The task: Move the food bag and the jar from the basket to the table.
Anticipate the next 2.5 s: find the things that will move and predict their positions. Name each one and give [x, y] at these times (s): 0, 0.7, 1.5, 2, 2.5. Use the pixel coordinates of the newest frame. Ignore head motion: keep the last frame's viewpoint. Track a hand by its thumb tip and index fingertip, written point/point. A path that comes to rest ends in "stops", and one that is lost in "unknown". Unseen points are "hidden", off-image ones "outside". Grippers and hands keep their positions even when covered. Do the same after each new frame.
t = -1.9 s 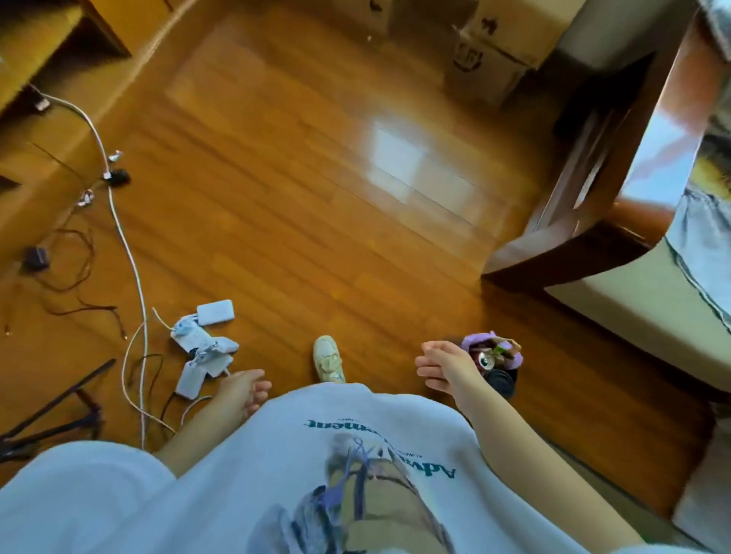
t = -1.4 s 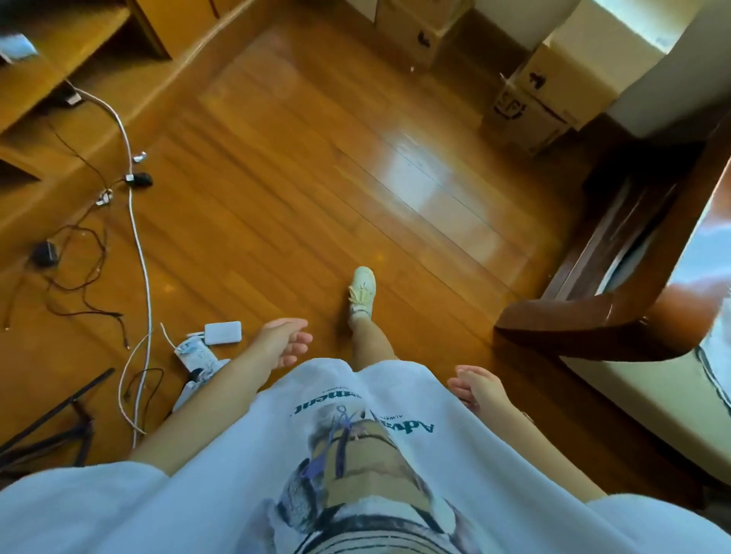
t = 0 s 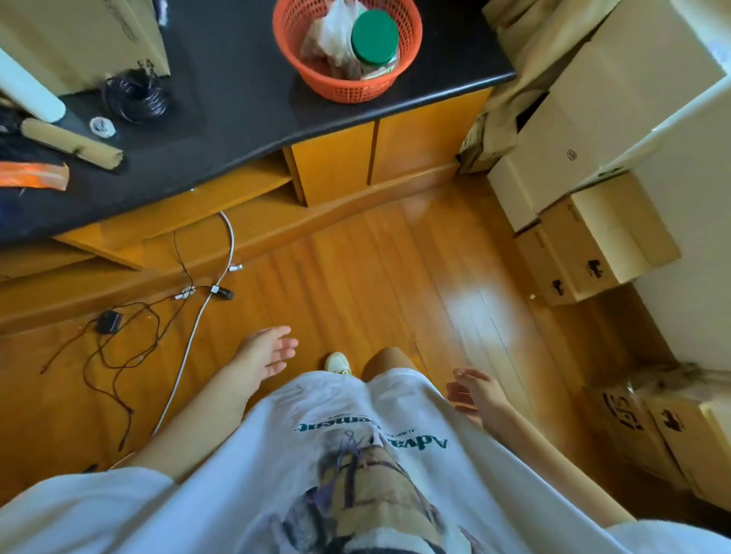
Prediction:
clear jar with green lid: [373, 46] [373, 46] [373, 42] [363, 37] outside
clear bag of peanuts and seeds: [315, 43] [315, 43] [315, 43] [331, 47] outside
left hand: [287, 330]/[293, 330] [286, 188]/[291, 198] [307, 35]/[316, 26] [322, 49]/[327, 20] outside
right hand: [454, 377]/[452, 377] [444, 173]/[442, 162] [392, 78]/[386, 34] [375, 77]/[371, 23] [356, 35]/outside

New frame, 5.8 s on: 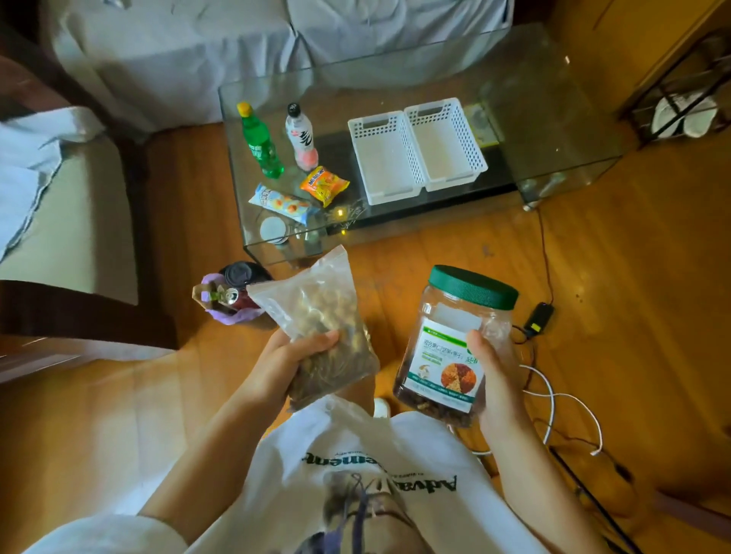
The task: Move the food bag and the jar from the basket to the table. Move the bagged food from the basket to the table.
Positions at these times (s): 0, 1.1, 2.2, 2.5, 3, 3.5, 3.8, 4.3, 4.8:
clear jar with green lid: [455, 345] [437, 14] [359, 75] [362, 85] [368, 84] [368, 84] [368, 84] hidden hidden
clear bag of peanuts and seeds: [320, 329] [325, 108] [333, 150] [331, 152] [325, 126] [332, 125] [332, 125] [332, 125] hidden
left hand: [336, 336]/[341, 320] [347, 52]/[345, 41] [337, 119]/[324, 119] [334, 120]/[319, 125] [337, 101]/[330, 106] [302, 181]/[304, 181] [313, 297]/[318, 298] [295, 409]/[302, 404] outside
right hand: [457, 335]/[461, 307] [435, 11]/[445, 25] [369, 102]/[368, 73] [372, 107]/[373, 78] [384, 89]/[382, 86] [345, 113]/[336, 116] [332, 171]/[327, 177] [290, 243]/[291, 246] [125, 433]/[129, 434]

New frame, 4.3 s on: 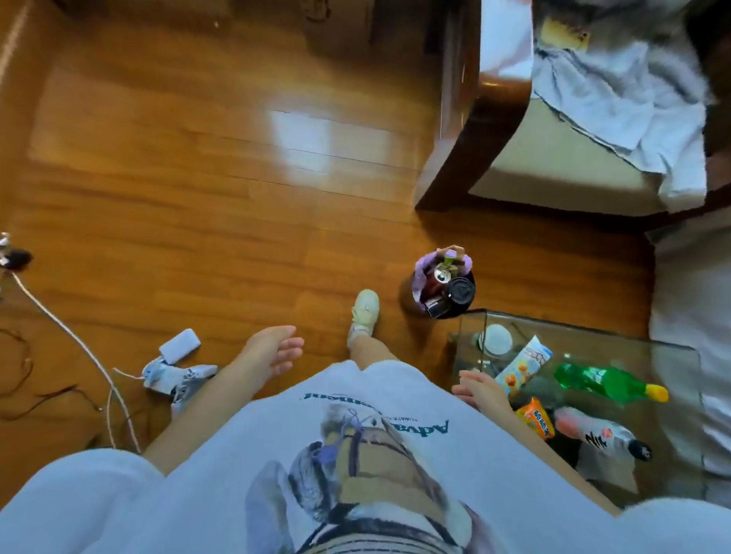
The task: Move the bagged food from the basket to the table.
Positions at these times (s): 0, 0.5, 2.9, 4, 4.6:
left hand: [292, 328]/[296, 330] [189, 242]/[199, 248] outside outside outside
right hand: [462, 380]/[459, 375] [344, 179]/[342, 180] outside outside outside

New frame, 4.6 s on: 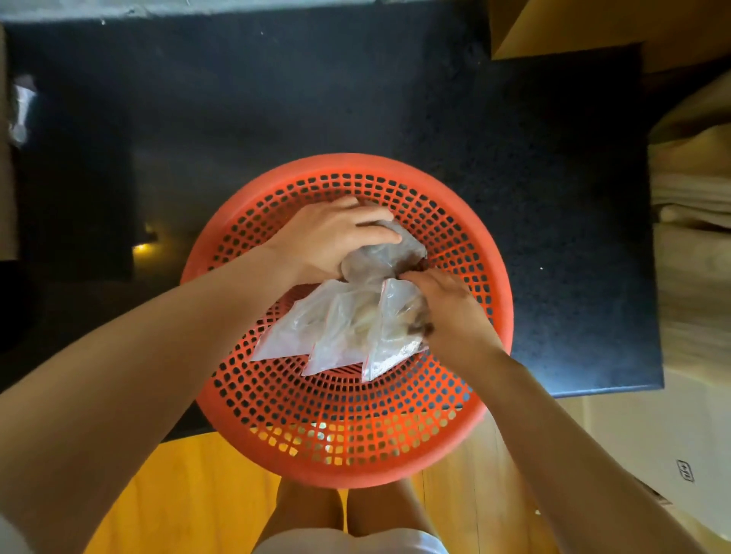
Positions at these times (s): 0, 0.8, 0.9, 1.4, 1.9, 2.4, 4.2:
clear bag of peanuts and seeds: [383, 256] [315, 477] outside hidden hidden hidden outside
clear bag of peanuts and seeds: [395, 328] outside hidden hidden hidden hidden outside
left hand: [362, 265]/[398, 236] [280, 386]/[350, 502] unknown
right hand: [425, 320]/[400, 273] outside/[592, 439] outside unknown

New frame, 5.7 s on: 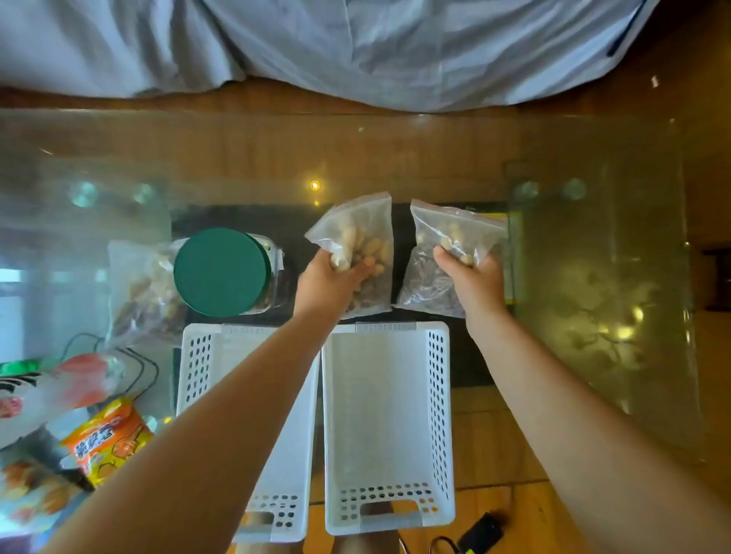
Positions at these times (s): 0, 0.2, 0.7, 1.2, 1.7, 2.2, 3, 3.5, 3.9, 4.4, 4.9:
clear bag of peanuts and seeds: [358, 255] [357, 265] [343, 269] [343, 269] [343, 269] [343, 269] hidden hidden hidden hidden hidden
clear bag of peanuts and seeds: [448, 259] [436, 271] [434, 270] [434, 270] [434, 270] [434, 270] hidden hidden hidden hidden hidden
white perforated plastic tray: [248, 428] [248, 428] [248, 428] [250, 430] [256, 432] [236, 460] hidden hidden hidden hidden hidden
white perforated plastic tray: [387, 426] [387, 426] [387, 426] [387, 424] [386, 421] [365, 480] hidden hidden hidden hidden hidden
left hand: [370, 255]/[356, 253] [372, 264]/[356, 262] [339, 315]/[323, 287] [203, 470]/[158, 430] [217, 470]/[188, 432] outside outside outside outside outside outside
right hand: [435, 244]/[452, 240] [420, 257]/[433, 254] [437, 298]/[471, 269] [406, 437]/[438, 398] [415, 441]/[439, 404] [330, 507]/[333, 470] outside outside outside outside outside

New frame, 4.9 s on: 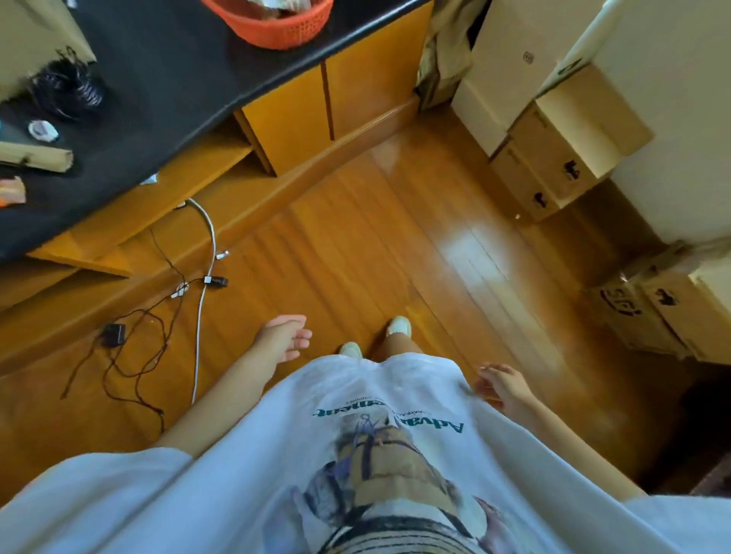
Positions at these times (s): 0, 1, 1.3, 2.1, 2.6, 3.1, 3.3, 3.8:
left hand: [302, 319]/[307, 317] [246, 184]/[254, 176] [215, 84]/[225, 94] [264, 27]/[253, 23] outside outside outside outside
right hand: [479, 372]/[477, 366] [369, 59]/[366, 59] [353, 40]/[349, 46] outside outside outside outside outside

